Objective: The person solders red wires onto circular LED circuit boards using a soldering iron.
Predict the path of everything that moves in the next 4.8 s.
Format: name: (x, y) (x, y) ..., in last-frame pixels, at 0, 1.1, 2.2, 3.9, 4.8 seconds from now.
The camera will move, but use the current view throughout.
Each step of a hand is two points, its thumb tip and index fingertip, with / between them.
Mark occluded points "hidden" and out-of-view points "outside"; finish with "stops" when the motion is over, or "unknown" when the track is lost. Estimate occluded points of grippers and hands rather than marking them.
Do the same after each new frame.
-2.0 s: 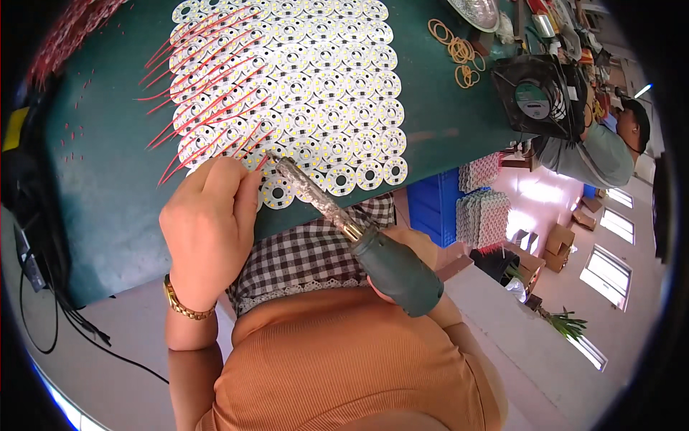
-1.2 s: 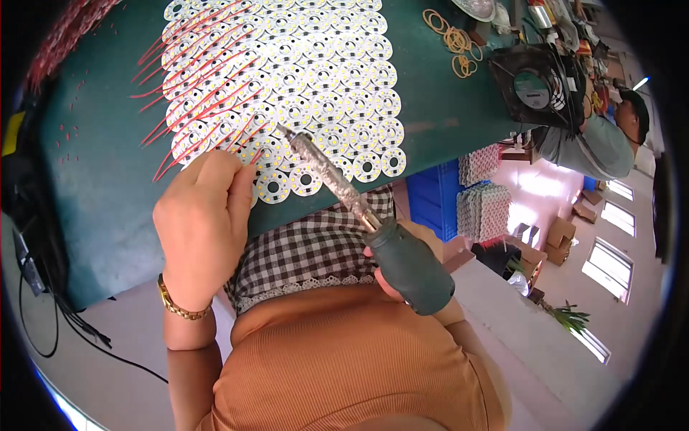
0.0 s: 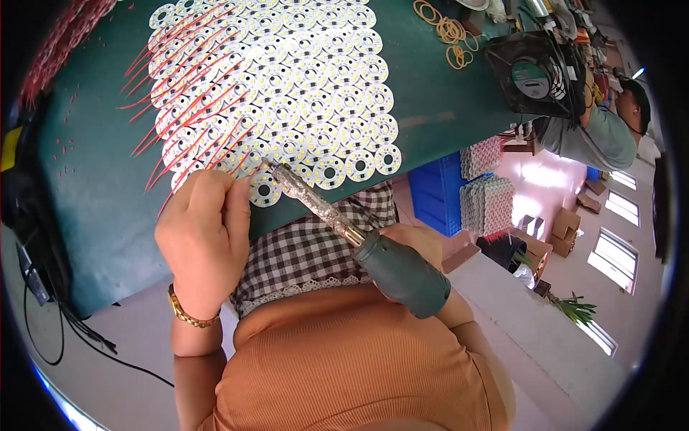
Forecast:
green soldering gun: (369, 248) (380, 241) (375, 242) (369, 257) (390, 141)
left hand: (240, 180)/(229, 194) (238, 179)/(231, 193) (241, 175)/(232, 190) (248, 185)/(241, 200) outside
right hand: (367, 257)/(378, 256) (367, 266)/(366, 254) (360, 257)/(363, 241) (368, 269)/(366, 256) (420, 211)/(343, 167)

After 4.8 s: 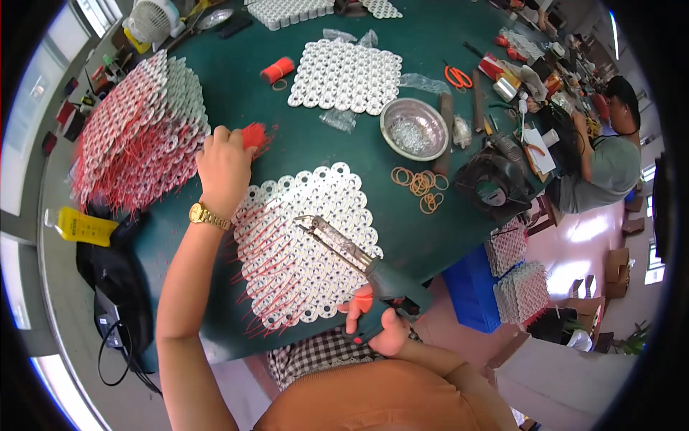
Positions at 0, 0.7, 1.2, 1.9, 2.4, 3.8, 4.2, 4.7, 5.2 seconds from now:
green soldering gun: (378, 278) (389, 265) (389, 266) (392, 268) (392, 268) (392, 270) (383, 260) (383, 256) (393, 306)
small bunch of red wires: hidden hidden hidden (243, 150) (241, 139) (252, 132) (250, 130) (237, 199) (297, 306)
left hand: (251, 150)/(242, 143) (238, 144)/(250, 135) (252, 151)/(256, 149) (252, 157)/(248, 152) (241, 140)/(231, 143) (250, 143)/(245, 140) (244, 134)/(240, 130) (232, 205)/(229, 205) (289, 312)/(287, 312)
right hand: (393, 314)/(355, 294) (403, 290)/(366, 277) (404, 293)/(367, 278) (405, 299)/(368, 281) (401, 302)/(369, 282) (398, 306)/(365, 285) (389, 296)/(363, 279) (382, 285)/(363, 270) (386, 339)/(371, 316)

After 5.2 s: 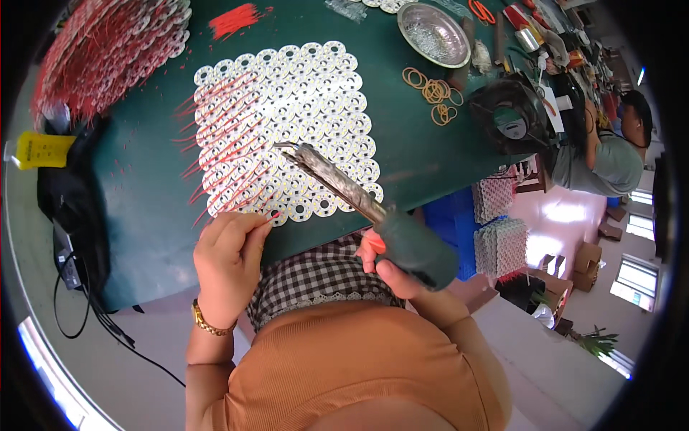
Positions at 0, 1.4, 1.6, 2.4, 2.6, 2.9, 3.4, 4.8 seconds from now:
green soldering gun: (390, 226) (394, 268) (401, 261) (385, 272) (380, 271) (386, 271) (386, 250) (377, 230)
small bunch of red wires: (270, 218) (274, 223) (281, 223) (291, 211) (291, 211) (292, 208) hidden (230, 139)
left hand: (260, 225)/(257, 224) (266, 225)/(263, 228) (278, 225)/(274, 227) (281, 216)/(279, 222) (280, 216)/(278, 222) (280, 215)/(278, 219) (258, 159)/(245, 161) (237, 146)/(235, 145)
right hand: (379, 268)/(362, 237) (378, 301)/(376, 276) (382, 291)/(378, 269) (374, 300)/(380, 276) (373, 300)/(377, 274) (372, 297)/(378, 278) (381, 267)/(381, 261) (366, 262)/(368, 240)

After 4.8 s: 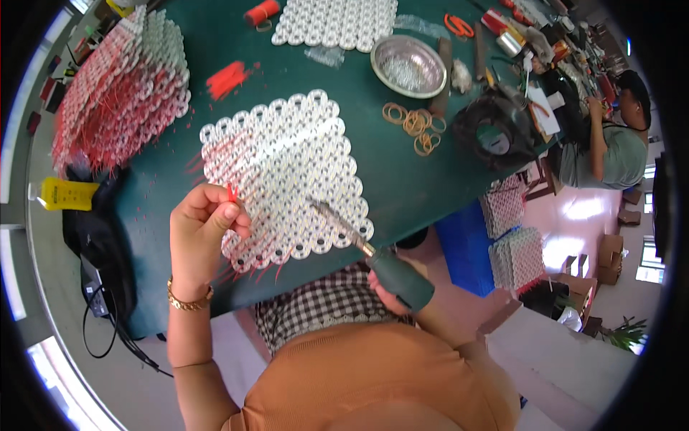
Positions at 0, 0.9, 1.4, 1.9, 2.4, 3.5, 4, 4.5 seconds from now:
green soldering gun: (377, 260) (399, 295) (386, 299) (395, 300) (393, 288) (376, 291) (397, 281) (379, 285)
small bunch of red wires: (231, 196) (294, 249) (295, 249) (295, 248) (289, 236) (292, 231) (281, 228) (286, 227)
left hand: (237, 202)/(236, 200) (288, 255)/(286, 261) (289, 255)/(287, 261) (289, 255)/(288, 260) (283, 246)/(279, 250) (286, 237)/(282, 243) (277, 239)/(270, 235) (278, 233)/(272, 239)
right hand: (369, 290)/(369, 270) (385, 316)/(387, 302) (385, 322)/(387, 303) (385, 316)/(385, 303) (380, 312)/(382, 303) (378, 311)/(383, 294) (381, 295)/(380, 285) (372, 302)/(376, 292)

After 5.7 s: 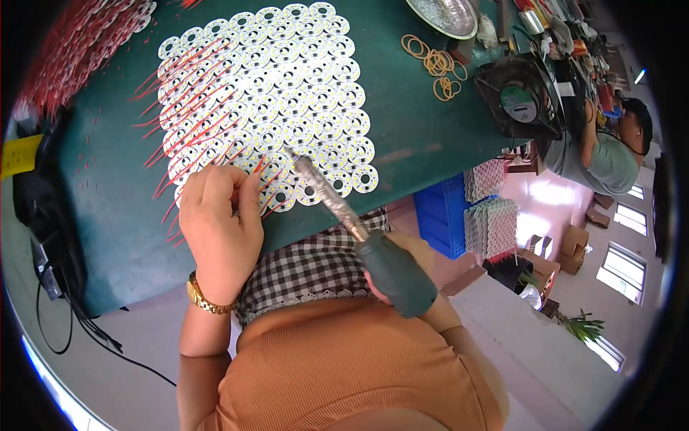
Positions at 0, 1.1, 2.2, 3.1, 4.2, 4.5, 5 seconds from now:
green soldering gun: (369, 244) (359, 223) (369, 201) (351, 210) (353, 211) (354, 210) (379, 215)
small bunch of red wires: (258, 168) (264, 151) (247, 133) (254, 140) stops
left hand: (249, 178)/(240, 187) (254, 160)/(243, 166) (229, 137)/(219, 146) (246, 141)/(232, 150) (243, 137)/(229, 151) stops
right hand: (359, 268)/(360, 253) (348, 266)/(360, 229) (365, 235)/(363, 219) (342, 258)/(347, 226) (343, 258)/(351, 223) (348, 258)/(350, 221) (356, 251)/(355, 232)

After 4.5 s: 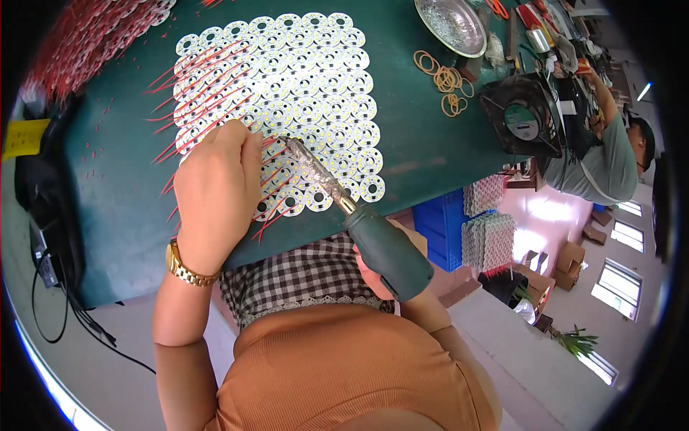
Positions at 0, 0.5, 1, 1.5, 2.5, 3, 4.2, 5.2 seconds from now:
green soldering gun: (358, 218) (383, 224) (414, 208) (393, 208) (365, 218) (353, 226) (615, 242) (470, 172)
small bunch of red wires: (268, 141) (268, 140) (209, 129) hidden hidden hidden hidden hidden
left hand: (257, 137)/(242, 150) (258, 137)/(243, 150) (200, 136)/(192, 152) (259, 145)/(254, 141) (265, 191)/(263, 180) (262, 192)/(265, 181) (232, 148)/(225, 146) (246, 150)/(237, 148)
right hand: (350, 264)/(354, 229) (359, 258)/(359, 240) (392, 247)/(404, 214) (367, 257)/(367, 218) (362, 256)/(356, 244) (342, 271)/(352, 234) (593, 262)/(599, 253) (449, 207)/(440, 181)

